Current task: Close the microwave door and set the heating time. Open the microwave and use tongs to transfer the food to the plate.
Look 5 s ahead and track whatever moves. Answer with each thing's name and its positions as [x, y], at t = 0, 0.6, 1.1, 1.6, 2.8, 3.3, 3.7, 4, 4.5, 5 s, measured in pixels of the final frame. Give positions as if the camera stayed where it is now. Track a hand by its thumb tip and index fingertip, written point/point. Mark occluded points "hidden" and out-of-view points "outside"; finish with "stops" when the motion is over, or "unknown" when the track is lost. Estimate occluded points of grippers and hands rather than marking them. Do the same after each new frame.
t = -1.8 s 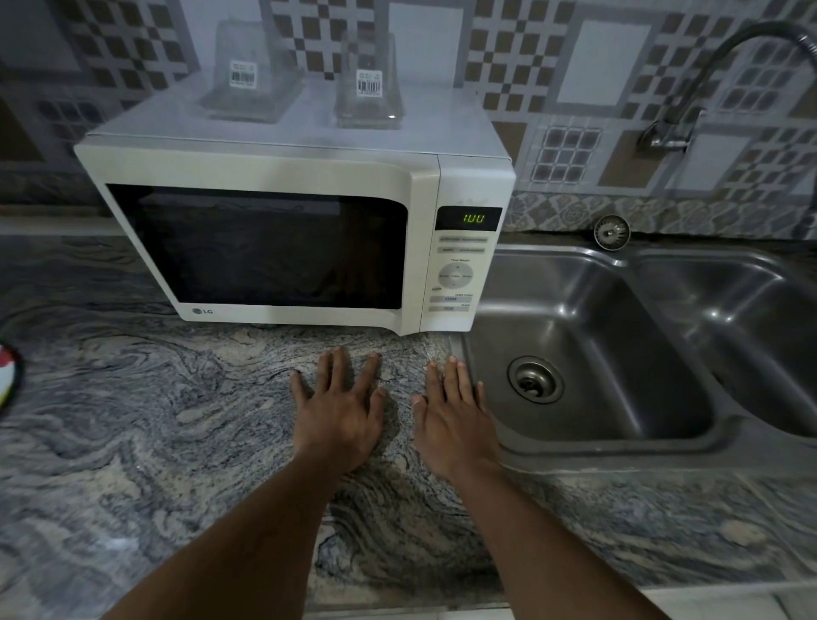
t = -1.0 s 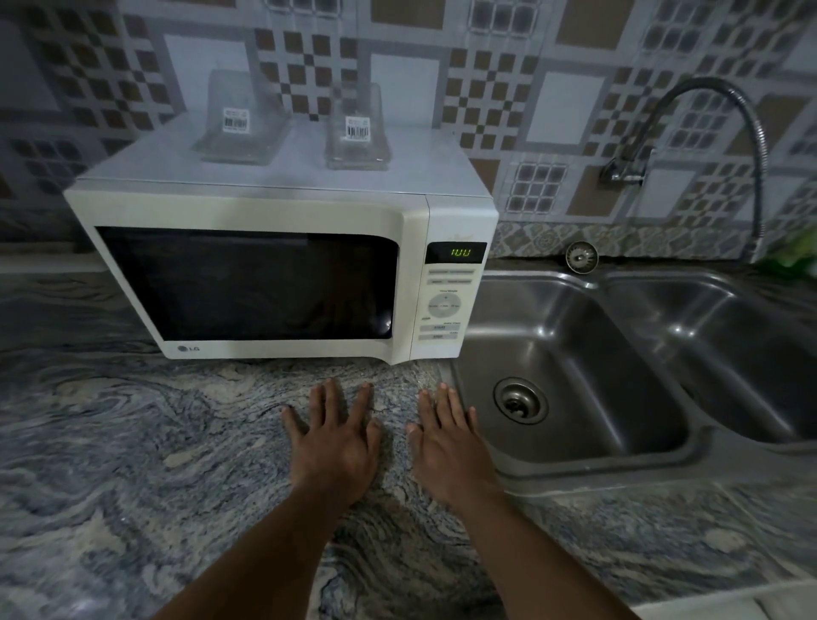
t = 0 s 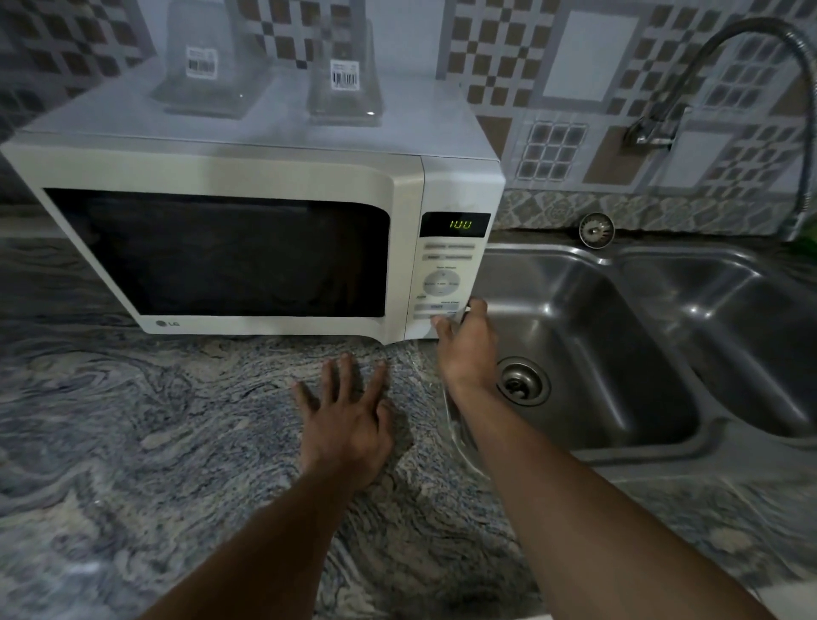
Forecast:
white microwave door: [230, 249] [230, 249] [237, 256] [246, 255] [219, 307] [156, 377] [63, 414] outside outside outside
left hand: [387, 397]/[379, 352] [389, 384]/[376, 348] [400, 232]/[401, 258] [393, 230]/[398, 268] [298, 219]/[346, 313] [181, 289]/[46, 230] unknown
right hand: [438, 315]/[455, 311] [463, 302]/[493, 247] [449, 174]/[451, 172] [454, 185]/[448, 150] [442, 187]/[441, 165] [342, 186]/[367, 168] [243, 199]/[263, 150] [147, 184]/[172, 121] [83, 160]/[130, 116] outside

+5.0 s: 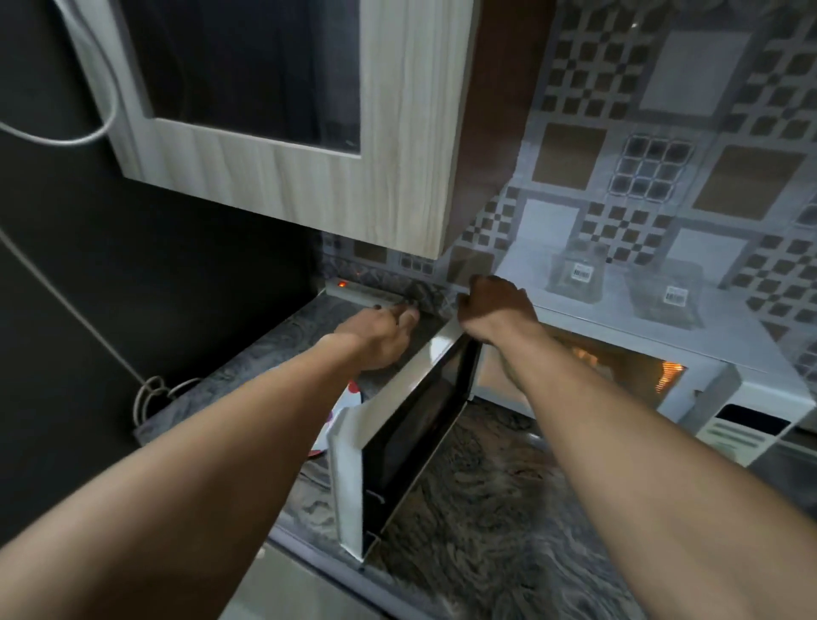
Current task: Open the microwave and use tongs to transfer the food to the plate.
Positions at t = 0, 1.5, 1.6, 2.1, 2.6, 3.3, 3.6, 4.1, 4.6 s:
polka dot plate: [340, 412] [294, 416] [294, 416] [283, 400] [248, 400] [141, 475] [95, 560] outside outside
left hand: [413, 311]/[409, 307] [255, 383]/[258, 382] [253, 386]/[259, 382] [246, 369]/[258, 357] [202, 370]/[224, 351] [78, 424]/[109, 389] [34, 483]/[79, 441] outside outside
right hand: [464, 300]/[470, 295] [327, 415]/[350, 409] [330, 415]/[348, 413] [318, 396]/[341, 386] [294, 394]/[314, 383] [223, 463]/[248, 442] [204, 549]/[243, 531] outside outside

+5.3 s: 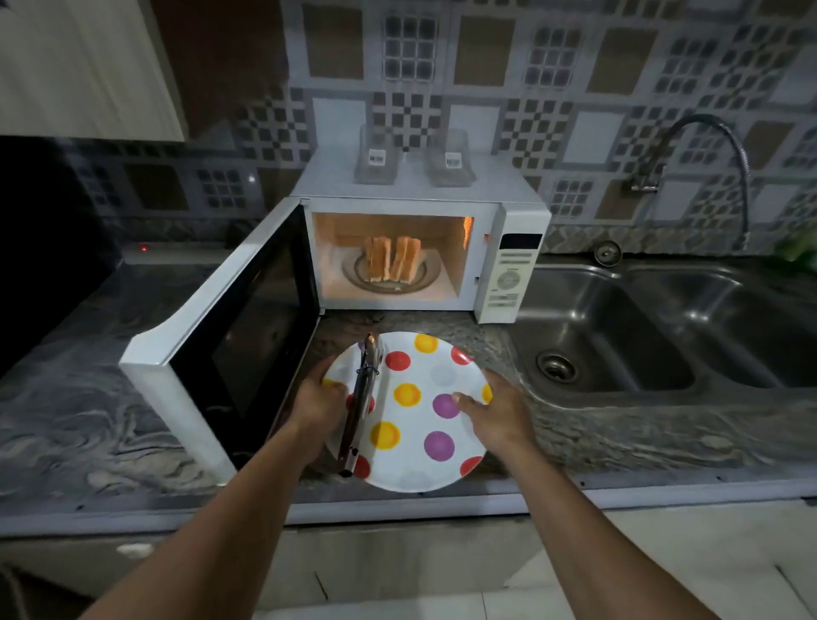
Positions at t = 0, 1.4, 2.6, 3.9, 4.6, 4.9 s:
polka dot plate: [407, 410] [400, 383] [399, 372] [397, 378] [402, 370] [400, 368]
metal tongs: [360, 403] [360, 403] [380, 352] [419, 319] [421, 306] [425, 294]
left hand: [339, 385]/[346, 361] [348, 368]/[342, 353] [389, 312]/[384, 317] [361, 369]/[355, 347] [347, 367]/[340, 355] [353, 376]/[345, 369]
right hand: [452, 395]/[462, 379] [434, 368]/[455, 359] [377, 361]/[378, 372] [418, 330]/[420, 345] [423, 310]/[435, 328] [418, 292]/[432, 307]

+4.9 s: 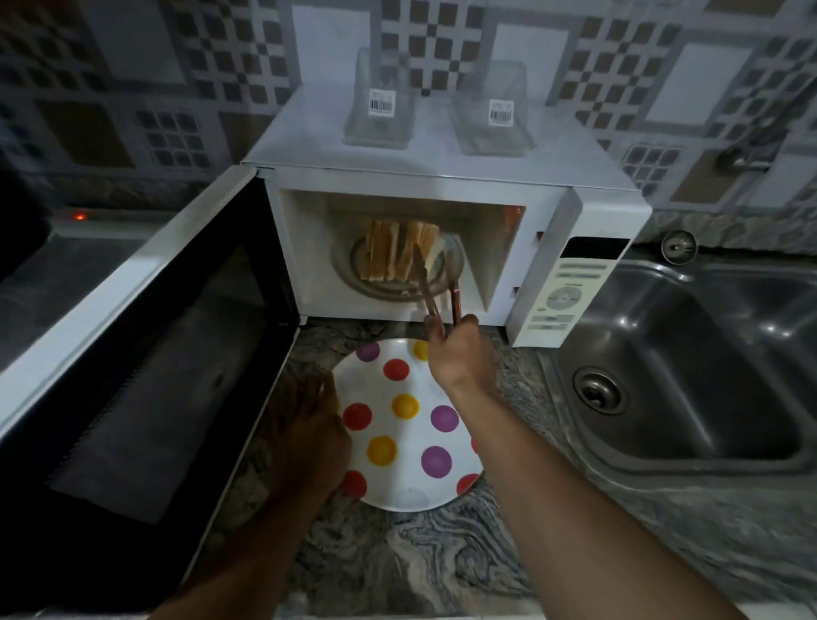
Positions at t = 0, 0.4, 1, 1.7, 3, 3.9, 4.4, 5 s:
metal tongs: [440, 294] [424, 273] [423, 269] [432, 271] [443, 390] [450, 446] [452, 431] [419, 294]
toasted bread stack: [417, 249] [417, 249] [420, 247] [425, 248] [436, 351] [439, 410] stops
left hand: [337, 425]/[329, 405] [333, 421]/[325, 404] [333, 416]/[322, 397] [331, 417]/[320, 394] [338, 414]/[313, 381] [344, 412]/[315, 380] [339, 413]/[314, 381] [330, 398]/[316, 374]
right hand: [434, 312]/[452, 331] [413, 287]/[439, 301] [424, 290]/[444, 295] [435, 296]/[447, 296] [448, 417]/[472, 424] [448, 481]/[479, 480] [449, 463]/[484, 457] [407, 308]/[437, 319]

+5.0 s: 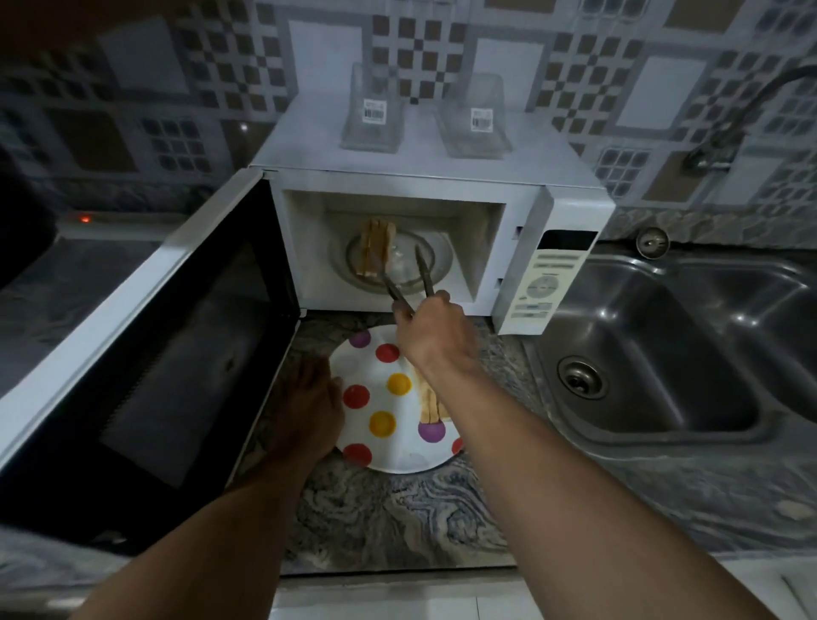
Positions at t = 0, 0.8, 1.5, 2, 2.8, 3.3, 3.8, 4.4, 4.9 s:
metal tongs: [411, 284] [380, 261] [383, 258] [396, 274] [391, 377] [404, 424] [402, 446] [414, 392] [384, 342]
toasted bread stack: [375, 248] [378, 244] [382, 241] [393, 252] [389, 346] [395, 388] stops
left hand: [330, 383]/[316, 361] [329, 379]/[316, 366] [334, 376]/[321, 355] [334, 377]/[319, 355] [338, 397]/[317, 367] [338, 395]/[319, 366] [341, 397]/[320, 367] [344, 386]/[330, 371] [394, 332]/[396, 338]
right hand: [401, 296]/[428, 306] [374, 273]/[387, 279] [386, 271]/[392, 277] [401, 287]/[408, 294] [401, 399]/[427, 406] [406, 446]/[437, 439] [401, 464]/[435, 476] [422, 420]/[444, 431] [398, 376]/[393, 402]

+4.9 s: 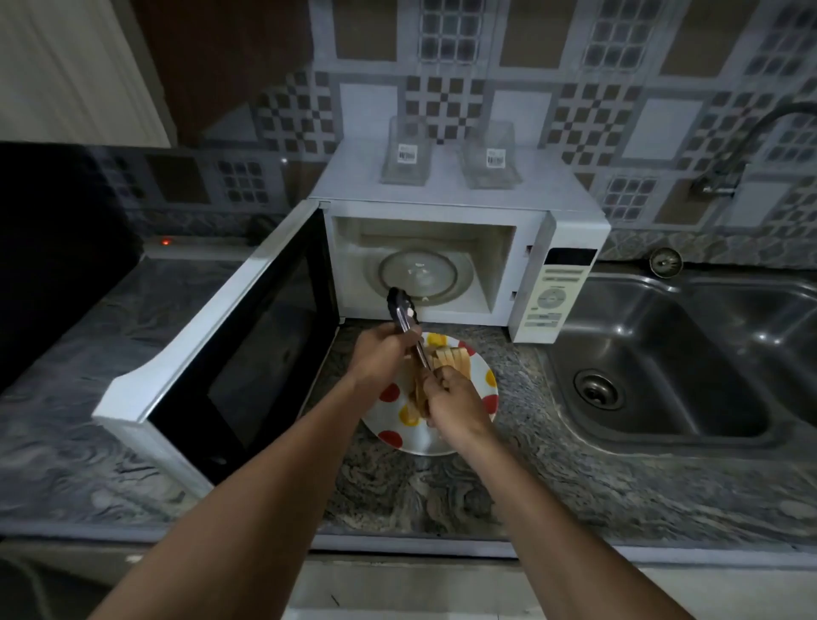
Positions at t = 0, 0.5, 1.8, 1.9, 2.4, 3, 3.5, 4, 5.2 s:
metal tongs: [412, 336] [432, 307] [429, 297] [430, 298] [429, 297] [443, 293] [438, 303] [431, 317] [391, 393]
left hand: [420, 328]/[422, 335] [444, 282]/[437, 289] [430, 275]/[434, 273] [430, 275]/[433, 275] [429, 270]/[430, 269] [457, 310]/[448, 294] [454, 338]/[449, 302] [426, 310]/[424, 299] [397, 349]/[387, 366]
right hand: [423, 364]/[419, 386] [432, 364]/[433, 364] [455, 392]/[447, 369] [456, 390]/[446, 364] [449, 368]/[447, 355] [464, 321]/[461, 328] [455, 327]/[449, 330] [446, 349]/[443, 348] [480, 376]/[485, 362]

